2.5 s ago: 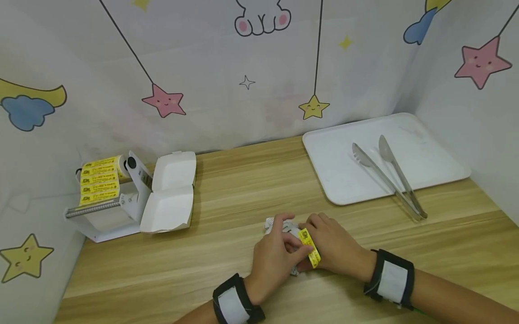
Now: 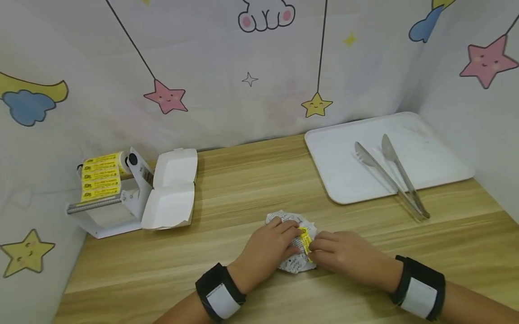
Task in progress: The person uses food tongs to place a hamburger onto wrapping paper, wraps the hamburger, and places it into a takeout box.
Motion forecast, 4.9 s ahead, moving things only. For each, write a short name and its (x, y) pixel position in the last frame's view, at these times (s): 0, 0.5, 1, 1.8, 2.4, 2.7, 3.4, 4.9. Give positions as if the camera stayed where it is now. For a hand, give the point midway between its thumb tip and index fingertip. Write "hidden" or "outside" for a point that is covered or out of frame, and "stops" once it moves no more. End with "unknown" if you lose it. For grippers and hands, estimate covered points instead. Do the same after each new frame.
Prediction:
paper-wrapped hamburger: (294, 247) (290, 244) (291, 245) (287, 244) (285, 243) (282, 243) (264, 235) (264, 235)
yellow label sticker: (306, 242) (301, 241) (303, 242) (300, 241) (300, 241) (299, 239) (289, 233) (289, 233)
clamshell takeout box: (172, 189) (172, 189) (172, 189) (172, 189) (172, 189) (172, 189) (172, 189) (191, 207)
left hand: (297, 240) (293, 238) (290, 238) (279, 236) (277, 231) (277, 229) (204, 220) (181, 252)
right hand: (305, 258) (303, 262) (299, 240) (295, 237) (293, 235) (291, 232) (265, 211) (206, 244)

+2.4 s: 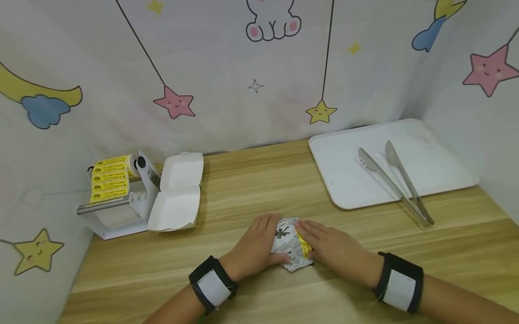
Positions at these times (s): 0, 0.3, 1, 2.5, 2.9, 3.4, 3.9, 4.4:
paper-wrapped hamburger: (290, 244) (287, 244) (271, 233) (271, 233) (271, 233) (271, 233) (271, 233) (308, 245)
yellow label sticker: (304, 244) (303, 241) (294, 235) (294, 235) (294, 235) (294, 235) (294, 235) (332, 245)
clamshell takeout box: (178, 192) (178, 192) (178, 192) (197, 210) (226, 216) (248, 217) (243, 214) (243, 214)
left hand: (281, 235) (282, 232) (210, 222) (186, 253) (216, 267) (242, 270) (248, 245) (295, 237)
right hand: (297, 239) (295, 235) (270, 214) (211, 247) (240, 256) (264, 254) (299, 221) (310, 239)

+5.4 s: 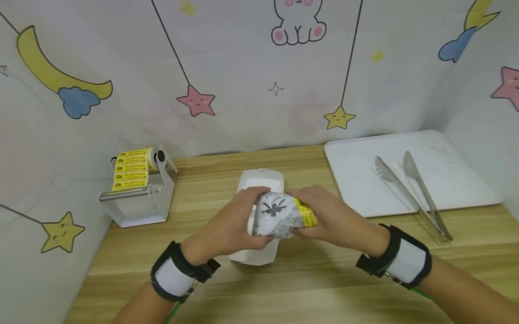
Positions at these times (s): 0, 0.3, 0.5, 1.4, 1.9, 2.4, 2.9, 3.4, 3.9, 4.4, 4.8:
paper-wrapped hamburger: (280, 215) (245, 223) (245, 226) (253, 236) (256, 236) stops
yellow label sticker: (306, 213) (264, 223) (264, 226) (269, 229) (272, 231) stops
left hand: (266, 215) (235, 218) (235, 222) (243, 227) (247, 230) (225, 205) (227, 194) (232, 190) (230, 188) (230, 193) (232, 197)
right hand: (284, 215) (249, 222) (250, 225) (263, 230) (272, 230) (276, 202) (270, 194) (278, 181) (280, 179) (281, 177) (275, 187)

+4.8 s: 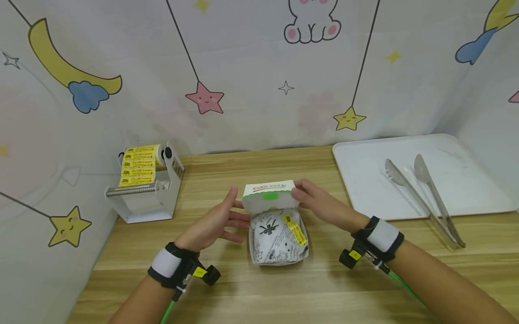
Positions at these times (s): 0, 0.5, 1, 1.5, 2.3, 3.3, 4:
clamshell takeout box: (274, 220) (276, 229) (279, 235) (280, 237) (285, 232) stops
left hand: (240, 197) (244, 200) (252, 216) (253, 227) (259, 239) stops
right hand: (284, 187) (287, 204) (289, 219) (299, 226) (298, 233) (277, 239) (278, 242)

